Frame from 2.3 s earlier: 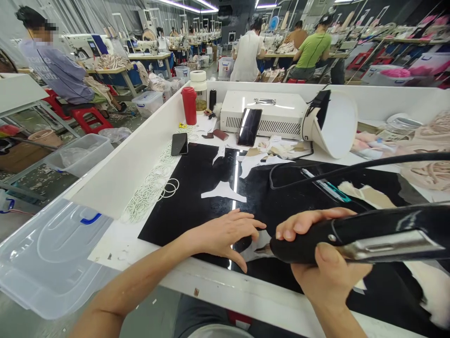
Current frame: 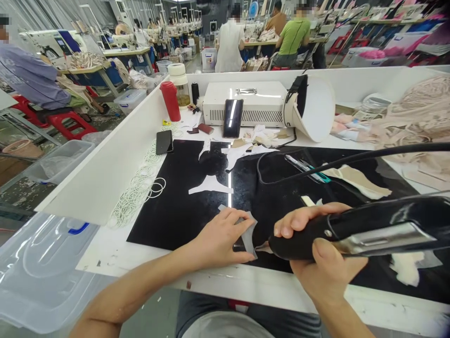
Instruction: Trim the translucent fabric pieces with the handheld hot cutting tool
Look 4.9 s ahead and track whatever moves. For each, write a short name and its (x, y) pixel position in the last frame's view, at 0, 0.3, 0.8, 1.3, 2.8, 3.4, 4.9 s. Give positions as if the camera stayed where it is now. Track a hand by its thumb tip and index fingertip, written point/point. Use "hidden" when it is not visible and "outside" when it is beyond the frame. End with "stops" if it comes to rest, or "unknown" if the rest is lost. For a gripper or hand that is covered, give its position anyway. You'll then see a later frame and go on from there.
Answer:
black handheld hot cutting tool: (367, 228) (367, 232) (399, 210) (363, 213) (381, 225) (372, 229) (412, 232)
translucent curved fabric piece: (246, 232) (246, 233) (260, 230) (255, 231) (259, 236) (257, 238) (265, 238)
left hand: (254, 261)/(260, 225) (253, 261)/(259, 225) (250, 248)/(254, 245) (249, 239)/(257, 242) (245, 257)/(259, 252) (246, 262)/(262, 253) (259, 266)/(268, 252)
right hand: (312, 234)/(322, 212) (304, 232)/(317, 213) (334, 211)/(358, 196) (301, 219)/(317, 199) (316, 229)/(329, 207) (305, 238)/(320, 213) (337, 227)/(357, 211)

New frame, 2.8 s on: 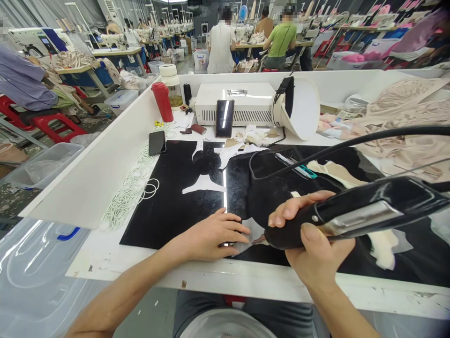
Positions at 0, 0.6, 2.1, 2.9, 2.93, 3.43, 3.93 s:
black handheld hot cutting tool: (355, 212) (346, 217) (391, 219) (410, 219) (413, 219) (381, 176) (381, 176)
translucent curved fabric piece: (252, 232) (250, 234) (258, 234) (259, 236) (257, 236) (247, 235) (224, 214)
left hand: (239, 253)/(253, 248) (240, 258)/(255, 248) (252, 261)/(261, 247) (247, 244)/(257, 237) (245, 238)/(254, 231) (236, 227)/(238, 228) (221, 207)/(218, 205)
right hand: (300, 220)/(312, 199) (291, 229)/(304, 205) (320, 218)/(337, 202) (334, 215)/(352, 202) (333, 214)/(353, 200) (280, 229)/(276, 221) (239, 208)/(239, 213)

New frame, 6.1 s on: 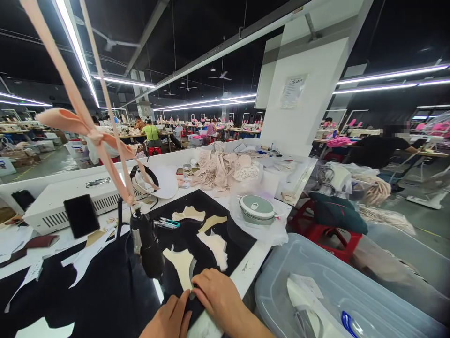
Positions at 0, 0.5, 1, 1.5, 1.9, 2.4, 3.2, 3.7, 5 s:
translucent curved fabric piece: (191, 277) (186, 278) (185, 278) (184, 278) (179, 260) (167, 298) outside outside outside
right hand: (196, 289)/(195, 288) (195, 287)/(194, 295) (198, 286)/(197, 294) (197, 287)/(196, 293) (192, 242)/(194, 248) (210, 264)/(205, 277) outside outside (227, 235)/(229, 238)

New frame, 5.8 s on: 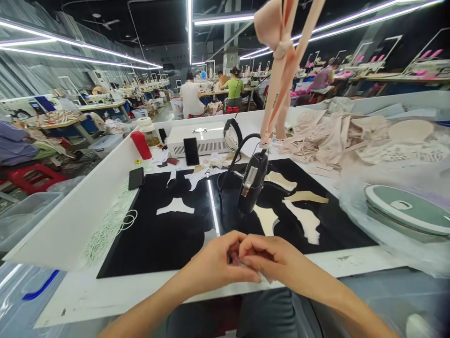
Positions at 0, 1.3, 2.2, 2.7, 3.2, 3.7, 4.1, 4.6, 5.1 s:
translucent curved fabric piece: (252, 266) (222, 262) (221, 251) (222, 264) (227, 258) (210, 268) (210, 246) (208, 237) (209, 238)
left hand: (262, 282)/(256, 254) (215, 253)/(214, 257) (206, 246)/(205, 250) (221, 262)/(220, 265) (227, 264)/(224, 265) (225, 263)/(223, 268) (213, 248)/(212, 241) (211, 246)/(213, 250) (210, 247)/(214, 248)
right hand: (247, 259)/(245, 266) (243, 266)/(241, 273) (247, 256)/(247, 256) (231, 268)/(228, 256) (236, 256)/(234, 261) (234, 255)/(229, 251) (226, 246)/(225, 249) (226, 239)/(218, 237) (225, 239)/(219, 237)

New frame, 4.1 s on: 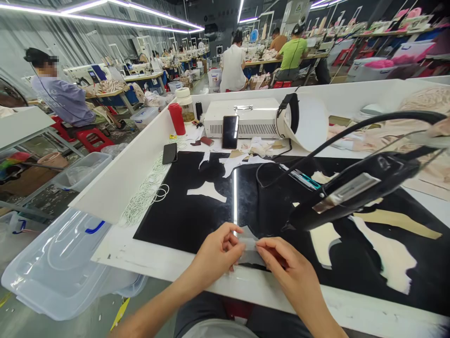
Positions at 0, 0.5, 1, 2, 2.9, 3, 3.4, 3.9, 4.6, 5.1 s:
black handheld hot cutting tool: (355, 191) (355, 191) (355, 191) (355, 191) (355, 191) (355, 191) (337, 186) (301, 193) (299, 192) (291, 192)
translucent curved fabric piece: (247, 233) (247, 240) (246, 241) (243, 241) (253, 244) (254, 244) (259, 246) stops
translucent curved fabric piece: (249, 250) (246, 241) (246, 241) (242, 241) (252, 243) (253, 244) (257, 246) stops
left hand: (245, 246)/(243, 237) (240, 241)/(242, 246) (238, 241)/(242, 243) (232, 240)/(235, 240) (260, 259)/(249, 241) (262, 260)/(250, 243) (264, 260)/(254, 244) (261, 258)/(253, 244) stops
right hand: (261, 248)/(258, 250) (261, 240)/(251, 234) (259, 240)/(250, 233) (260, 240)/(250, 233) (318, 245)/(331, 232) (339, 233)/(410, 211) (295, 197)/(325, 170) (268, 199)/(291, 181) (265, 201)/(285, 183) (259, 199)/(277, 184)

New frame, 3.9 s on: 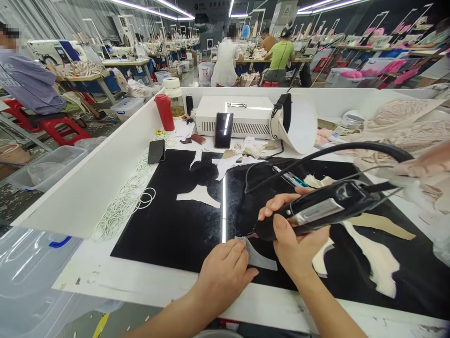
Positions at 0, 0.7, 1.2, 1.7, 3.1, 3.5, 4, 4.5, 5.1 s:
black handheld hot cutting tool: (316, 210) (313, 209) (303, 208) (365, 228) (408, 261) (404, 261) (347, 219) (322, 210) (340, 216)
right hand: (272, 212)/(297, 192) (268, 214)/(290, 194) (262, 211)/(282, 194) (307, 230)/(332, 205) (332, 250)/(364, 227) (335, 252)/(361, 226) (295, 218)/(321, 200) (279, 211)/(303, 194) (289, 213)/(316, 195)

